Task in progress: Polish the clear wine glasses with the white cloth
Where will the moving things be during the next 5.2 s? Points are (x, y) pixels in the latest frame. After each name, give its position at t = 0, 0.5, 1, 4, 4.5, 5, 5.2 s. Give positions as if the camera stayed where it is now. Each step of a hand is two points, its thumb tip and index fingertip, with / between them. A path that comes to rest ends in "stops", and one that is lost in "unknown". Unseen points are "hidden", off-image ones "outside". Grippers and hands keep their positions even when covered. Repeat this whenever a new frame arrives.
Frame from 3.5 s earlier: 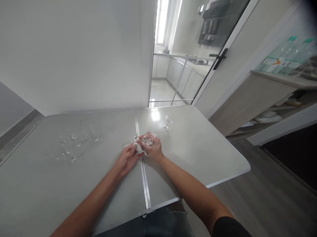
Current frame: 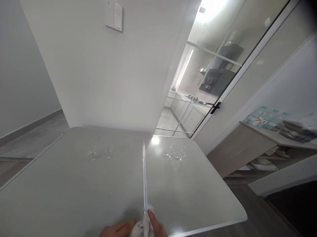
white cloth: hidden outside (148, 194) hidden hidden (149, 166) (152, 162)
clear wine glass: (118, 210) outside (144, 195) hidden hidden (145, 173) (148, 167)

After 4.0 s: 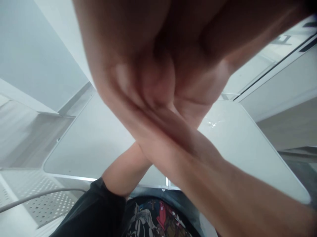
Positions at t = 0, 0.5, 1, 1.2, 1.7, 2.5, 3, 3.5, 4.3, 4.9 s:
white cloth: hidden hidden (172, 129) (175, 125) (172, 128) (173, 124) (174, 128) (175, 127) (174, 123) (180, 124)
clear wine glass: hidden hidden (167, 134) (170, 129) (165, 130) (167, 125) (167, 129) (167, 127) (168, 124) (170, 127)

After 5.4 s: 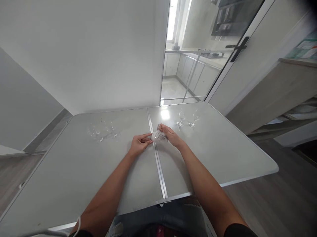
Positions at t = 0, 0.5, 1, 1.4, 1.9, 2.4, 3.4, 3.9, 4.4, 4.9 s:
white cloth: (159, 135) (168, 122) (151, 133) (155, 131) (146, 127) (159, 138) (149, 145) (148, 149) (152, 151) (155, 148)
clear wine glass: (155, 137) (155, 134) (150, 136) (151, 131) (147, 132) (156, 138) (147, 130) (143, 133) stops
left hand: (153, 141)/(152, 134) (152, 139)/(151, 133) (152, 143)/(150, 141) (147, 136)/(144, 133) (149, 136)/(144, 136) (152, 141)/(150, 138) (146, 135)/(144, 138) (139, 132)/(141, 125) (137, 133)/(142, 125) (135, 134)/(141, 126)
right hand: (163, 126)/(164, 133) (171, 122)/(172, 118) (158, 131)/(157, 135) (157, 127)/(152, 130) (151, 137)/(146, 129) (159, 126)/(154, 131) (147, 134)/(147, 135) (145, 142)/(144, 143) (145, 139)/(145, 145) (145, 139)/(147, 145)

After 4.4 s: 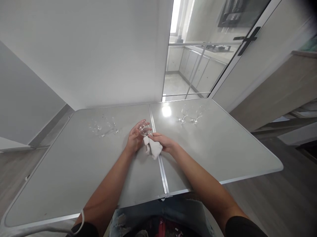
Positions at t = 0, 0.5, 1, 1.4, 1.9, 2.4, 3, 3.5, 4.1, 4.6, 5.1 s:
white cloth: (154, 147) (157, 145) (156, 144) (151, 140) (160, 126) (160, 126) (160, 127) (168, 123) (156, 133) (178, 125) (178, 130)
clear wine glass: (145, 130) (144, 131) (143, 130) (143, 129) (141, 125) (142, 126) (144, 129) (143, 127) (147, 130) (177, 122) (175, 124)
left hand: (138, 129)/(144, 121) (136, 130)/(142, 122) (137, 130)/(141, 122) (139, 130)/(139, 121) (135, 127)/(133, 119) (142, 130)/(136, 121) (145, 134)/(139, 124) (143, 130)/(137, 122) (148, 135)/(143, 123) (142, 131)/(145, 130) (140, 134)/(142, 132)
right hand: (146, 135)/(147, 141) (147, 135)/(149, 142) (147, 135)/(149, 141) (148, 138)/(149, 135) (167, 121)/(164, 121) (156, 127)/(158, 128) (157, 128)/(156, 125) (165, 123)/(166, 122) (154, 134)/(155, 134) (174, 126)/(174, 124) (174, 129)/(174, 127)

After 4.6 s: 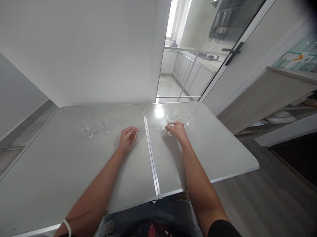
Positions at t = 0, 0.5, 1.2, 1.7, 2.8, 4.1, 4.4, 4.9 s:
white cloth: (171, 126) (171, 132) (175, 150) hidden (144, 134) (150, 136) (150, 143) (147, 142)
clear wine glass: (105, 125) (105, 125) (105, 125) (105, 127) (139, 135) (145, 137) (145, 140) (144, 140)
left hand: (135, 132)/(137, 131) (133, 135)/(135, 133) (112, 127)/(98, 126) (112, 126)/(102, 123) (136, 140)/(134, 131) (143, 142)/(143, 141) (142, 145)/(143, 138) (142, 145)/(142, 137)
right hand: (167, 128)/(167, 126) (166, 131)/(167, 129) (163, 149)/(167, 148) unknown

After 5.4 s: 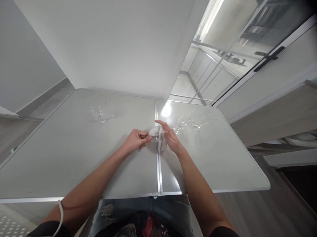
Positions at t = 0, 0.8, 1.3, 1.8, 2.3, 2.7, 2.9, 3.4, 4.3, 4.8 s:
white cloth: (159, 136) (161, 138) (160, 139) (169, 124) (165, 125) (161, 126) (151, 128) (164, 130) (151, 144) (152, 145)
clear wine glass: (154, 134) (154, 135) (151, 140) (155, 131) (158, 132) (155, 131) (152, 131) (160, 133) (146, 130) (143, 129)
left hand: (153, 138)/(151, 143) (156, 139)/(154, 136) (152, 137)/(151, 145) (153, 137)/(152, 127) (156, 136)/(156, 140) (151, 131)/(149, 138) (149, 136)/(148, 140) (153, 138)/(154, 139) (144, 126)/(145, 121) (141, 126)/(144, 123)
right hand: (167, 129)/(156, 122) (161, 135)/(156, 126) (156, 146)/(156, 134) (181, 121)/(180, 115) unknown

